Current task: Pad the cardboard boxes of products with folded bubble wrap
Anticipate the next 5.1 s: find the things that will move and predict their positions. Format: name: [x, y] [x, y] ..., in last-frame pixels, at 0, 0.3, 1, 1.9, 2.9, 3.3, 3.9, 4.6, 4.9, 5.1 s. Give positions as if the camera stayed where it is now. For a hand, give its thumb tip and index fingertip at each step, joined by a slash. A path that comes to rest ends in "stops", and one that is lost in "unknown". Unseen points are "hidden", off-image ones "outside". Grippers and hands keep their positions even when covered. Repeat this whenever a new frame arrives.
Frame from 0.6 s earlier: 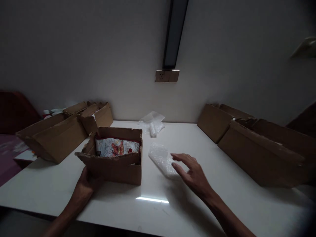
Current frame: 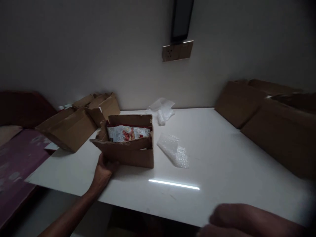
cardboard box of white and blue snack bags: [126, 142] [130, 138] [133, 142] [132, 139] stops
small bubble wrap sheet: [173, 151] [173, 151] [173, 151] [178, 152] [173, 182] [173, 187] [170, 206] [133, 138] [129, 136] [129, 136]
left hand: [118, 159]/[110, 151] [121, 158]/[115, 152] [122, 158]/[115, 151] [120, 173]/[108, 160] [163, 203]/[168, 185] [162, 189]/[163, 175] [163, 204]/[160, 176] [111, 149]/[112, 135] [111, 142]/[99, 126] [114, 149]/[105, 136]

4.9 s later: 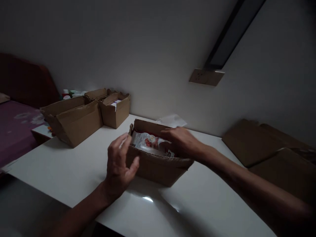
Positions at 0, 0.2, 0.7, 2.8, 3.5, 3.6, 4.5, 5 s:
cardboard box of white and blue snack bags: [158, 155] [158, 155] [202, 181] [234, 143] stops
cardboard box of white and purple packs: [116, 109] [116, 109] [116, 109] [116, 109] [141, 148] [152, 176] [129, 160] [146, 160]
small bubble wrap sheet: [152, 151] [152, 151] [193, 177] hidden hidden hidden hidden hidden
long curled bubble wrap strip: [180, 143] [180, 143] [180, 143] [180, 143] [180, 143] [180, 143] [183, 140] [206, 173]
left hand: [134, 154]/[133, 136] [128, 160]/[121, 142] [166, 185]/[159, 166] [139, 127]/[141, 121] [121, 149]/[129, 145] [113, 181]/[127, 177] [117, 178]/[107, 169] [127, 186]/[118, 170]
right hand: [164, 142]/[164, 142] [205, 158]/[201, 157] [228, 217]/[222, 206] unknown

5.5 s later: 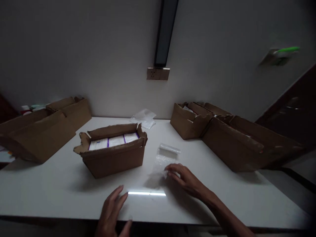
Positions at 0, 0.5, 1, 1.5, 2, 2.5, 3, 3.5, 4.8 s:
long curled bubble wrap strip: [165, 163] [164, 191] [165, 190] [171, 180] [171, 166] [171, 166] [166, 179] [163, 180] [112, 141]
left hand: [124, 216]/[127, 197] [145, 221]/[155, 220] [146, 222]/[153, 224] [163, 184]/[167, 185] [168, 177]/[170, 171] [169, 186]/[167, 179] [147, 190]/[155, 185] [143, 182]/[143, 179] [93, 137]/[99, 138]
right hand: [168, 172]/[164, 171] [170, 157]/[166, 151] [169, 155]/[167, 148] [188, 181]/[175, 176] [173, 154]/[172, 149] [171, 153]/[172, 145] [178, 178]/[177, 169] [181, 170]/[181, 166] [129, 134]/[127, 136]

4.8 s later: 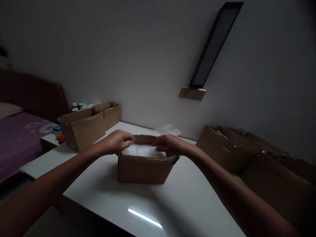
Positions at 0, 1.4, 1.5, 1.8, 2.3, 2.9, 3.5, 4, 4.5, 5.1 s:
cardboard box of white and purple packs: [146, 161] [186, 178] [237, 202] [305, 217] [241, 170] stops
cardboard box of red packets: [83, 130] [83, 130] [83, 130] [83, 130] [83, 130] [83, 130] [83, 130] [82, 127] [105, 142] [127, 161]
long curled bubble wrap strip: [143, 151] [178, 167] [218, 184] [288, 202] [281, 187] stops
flat bubble wrap sheet: [167, 130] [167, 130] [167, 130] [167, 130] [167, 130] [167, 130] [147, 131] stops
left hand: [130, 143]/[133, 145] [156, 175]/[149, 159] [187, 182]/[182, 166] [237, 206]/[230, 189] [222, 234]/[231, 223] [143, 163]/[144, 155] [143, 161]/[144, 153] [98, 126]/[97, 116] [101, 140]/[106, 139] [107, 177]/[101, 162]
right hand: [159, 149]/[157, 150] [205, 207]/[206, 190] outside/[255, 225] outside outside [189, 172]/[193, 163] [153, 134]/[157, 132] [155, 156]/[154, 152] [159, 153]/[158, 150] [154, 175]/[150, 165]

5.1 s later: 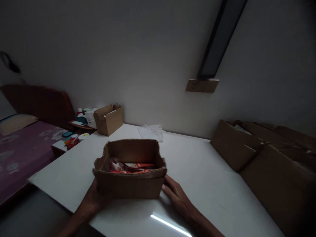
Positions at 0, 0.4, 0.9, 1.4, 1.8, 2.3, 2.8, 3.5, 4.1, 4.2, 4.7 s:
cardboard box of red packets: [130, 170] [123, 158] [126, 156] [130, 154] [153, 150] [155, 153] stops
flat bubble wrap sheet: [151, 133] [151, 133] [149, 134] [183, 191] [188, 198] [189, 200] [188, 217] outside [180, 230] [179, 225] outside
left hand: [110, 188]/[103, 171] [110, 176]/[101, 164] [113, 174]/[104, 163] [118, 173]/[111, 160] [136, 165]/[128, 152] outside/[184, 216] [172, 221]/[175, 201] outside/[182, 233] [171, 223]/[173, 206] [171, 233]/[174, 202] [170, 229]/[174, 200]
right hand: [162, 186]/[157, 173] [155, 150]/[151, 142] [155, 139]/[152, 139] [202, 226]/[196, 222] [205, 234]/[196, 218] outside/[196, 219] outside outside outside/[184, 231] outside/[186, 223] outside/[185, 236]

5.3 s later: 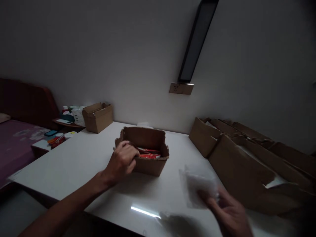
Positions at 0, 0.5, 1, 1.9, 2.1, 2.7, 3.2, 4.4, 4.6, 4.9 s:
cardboard box of red packets: [143, 151] [140, 175] [138, 175] [134, 168] [171, 170] [184, 150] [196, 140] [194, 136] stops
cardboard box holding a white carton: [98, 117] [98, 117] [98, 117] [98, 117] [98, 117] [98, 117] [98, 117] [101, 116] [104, 116] [119, 143]
flat bubble wrap sheet: [199, 186] [139, 160] [144, 166] [144, 160] [177, 163] [189, 145] [197, 135] hidden hidden hidden
left hand: [132, 157]/[139, 159] [134, 197]/[143, 195] [125, 195]/[134, 188] [119, 179]/[116, 165] [142, 182]/[141, 167] [172, 161]/[169, 148] [185, 149]/[183, 144] [106, 110]/[104, 108] [109, 114]/[106, 111] [100, 143]/[108, 140]
right hand: [198, 191]/[195, 184] [148, 162]/[148, 162] [152, 166]/[149, 162] [160, 193]/[159, 172] [189, 205]/[188, 187] [194, 185]/[196, 170] [192, 170]/[195, 160] [135, 165]/[134, 156] [137, 163]/[136, 155] [149, 150]/[148, 148]

